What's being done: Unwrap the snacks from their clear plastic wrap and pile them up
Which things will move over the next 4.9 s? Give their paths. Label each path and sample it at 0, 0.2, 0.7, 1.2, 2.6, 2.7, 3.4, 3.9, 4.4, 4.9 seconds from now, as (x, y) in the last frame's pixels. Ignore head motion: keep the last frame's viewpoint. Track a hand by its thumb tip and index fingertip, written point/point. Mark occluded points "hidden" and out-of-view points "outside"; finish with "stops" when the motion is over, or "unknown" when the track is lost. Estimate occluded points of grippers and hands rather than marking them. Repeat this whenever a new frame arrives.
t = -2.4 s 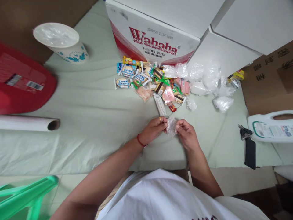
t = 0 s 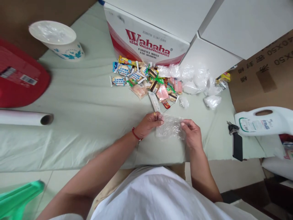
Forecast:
clear plastic wrap sheet: (170, 128) (172, 128) (173, 128) (175, 131) (173, 129) (173, 130) (170, 141) (165, 142) (167, 131) (160, 129)
left hand: (166, 123)/(161, 121) (166, 129)/(160, 126) (158, 114)/(153, 121) (166, 127)/(163, 131) (155, 130)/(148, 131) (158, 133)/(149, 130) (150, 133)/(142, 129) (145, 122)/(140, 128) (150, 129)/(149, 129) (134, 118)/(135, 125)
right hand: (182, 123)/(183, 120) (184, 120)/(183, 120) (186, 119)/(184, 120) (189, 122)/(187, 124) (178, 138)/(179, 132) (177, 135)/(176, 135) (196, 138)/(194, 139) (192, 119)/(190, 119) (179, 120)/(181, 115) (187, 139)/(185, 127)

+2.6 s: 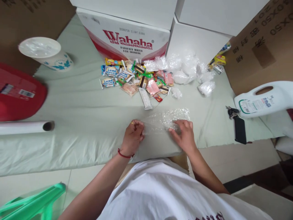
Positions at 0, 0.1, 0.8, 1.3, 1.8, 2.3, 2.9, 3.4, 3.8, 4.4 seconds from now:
clear plastic wrap sheet: (166, 120) (166, 121) (156, 135) (155, 136) (158, 123) (152, 122) (153, 127) (148, 134) (152, 132) (149, 134)
left hand: (146, 123)/(141, 125) (150, 126)/(142, 124) (139, 126)/(133, 124) (135, 117)/(132, 123) (141, 123)/(140, 123) (125, 115)/(128, 121) (131, 119)/(128, 127) (126, 116)/(122, 114) (147, 129)/(146, 125) (145, 127)/(141, 115)
right hand: (171, 128)/(173, 123) (171, 126)/(171, 126) (183, 124)/(184, 126) (182, 108)/(183, 108) (168, 110)/(173, 106) (181, 128)/(179, 117) (163, 137)/(164, 124) (145, 164)/(145, 164) (137, 162)/(135, 162) (174, 141)/(175, 129)

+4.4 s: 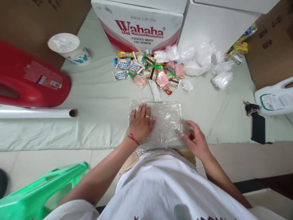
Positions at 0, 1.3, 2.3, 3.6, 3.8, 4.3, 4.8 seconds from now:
clear plastic wrap sheet: (158, 124) (155, 124) (148, 122) stops
white snack bar: (155, 90) (155, 90) (154, 71) (146, 43) (155, 116) (153, 118) (149, 115)
yellow printed snack bar: (125, 55) (125, 55) (125, 55) (138, 54) (146, 117) (150, 124) (149, 122)
left hand: (154, 118)/(150, 107) (141, 114)/(142, 104) (140, 114)/(140, 104) stops
right hand: (182, 133)/(183, 122) (175, 113)/(173, 105) (160, 74)/(158, 72) (132, 59)/(137, 58) (157, 119)/(155, 116) (155, 122)/(152, 116) (155, 125)/(150, 115)

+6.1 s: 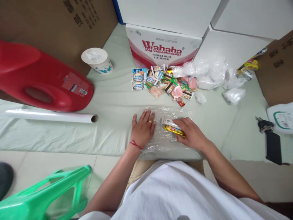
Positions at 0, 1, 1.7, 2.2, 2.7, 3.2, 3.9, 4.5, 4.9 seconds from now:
white snack bar: (171, 123) (165, 131) stops
yellow printed snack bar: (174, 130) (163, 137) (167, 137) (167, 137) (167, 137) (167, 137) hidden hidden hidden
red snack bar: (181, 103) (181, 103) (193, 107) (167, 120) (166, 136) stops
left hand: (154, 122)/(155, 113) (153, 122)/(154, 113) (153, 121)/(155, 112) (151, 121)/(153, 112) (151, 121)/(153, 113) (153, 123)/(153, 114) (151, 123)/(153, 115) (148, 123)/(152, 115) (146, 122)/(151, 114)
right hand: (177, 135)/(171, 121) (169, 135)/(166, 125) (198, 110)/(198, 108) (175, 121)/(171, 117) (174, 136)/(170, 133) (182, 141)/(180, 132) (188, 89)/(185, 90) (164, 75)/(167, 71) (166, 74)/(168, 76)

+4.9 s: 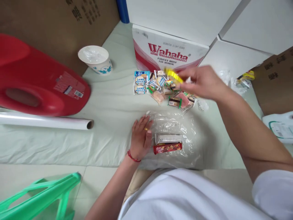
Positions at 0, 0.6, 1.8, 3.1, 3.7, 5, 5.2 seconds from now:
clear plastic wrap sheet: (170, 139) (170, 139) (172, 135) (172, 131) (173, 131) (170, 139) (169, 139)
red snack bar: (168, 148) (168, 148) (168, 148) (168, 148) (168, 148) (159, 146) (158, 146)
thin yellow snack stick: (174, 76) (170, 131) (170, 131) (165, 131) (169, 131) (166, 132) (166, 132)
left hand: (150, 130)/(155, 121) (145, 154)/(148, 149) (147, 132)/(143, 137) (167, 149)/(172, 141) (171, 145)/(174, 135) (120, 141)/(123, 143) (138, 130)/(132, 120)
right hand: (176, 82)/(176, 83) (193, 162)/(189, 146) (196, 135)/(193, 135) (174, 129)/(168, 128) (173, 120)/(174, 120) (168, 148)/(157, 147) (169, 148)/(157, 147)

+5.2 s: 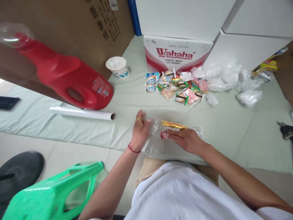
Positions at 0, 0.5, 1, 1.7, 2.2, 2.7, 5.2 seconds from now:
clear plastic wrap sheet: (175, 130) (177, 132) (183, 129) (185, 132) (174, 126) (176, 129) hidden
white snack bar: (169, 129) (173, 130) (183, 127) (179, 129) hidden hidden hidden
red snack bar: (165, 135) (169, 137) (185, 131) (182, 135) hidden hidden hidden
left hand: (148, 120)/(143, 113) (157, 125)/(158, 129) (172, 132)/(168, 124) (176, 136)/(170, 125) (175, 136)/(175, 127) (179, 145)/(181, 131) unknown
right hand: (175, 139)/(165, 137) (175, 139)/(166, 138) (194, 117)/(189, 118) (195, 133)/(198, 135) (177, 130)/(175, 131) (182, 146)/(179, 128) unknown

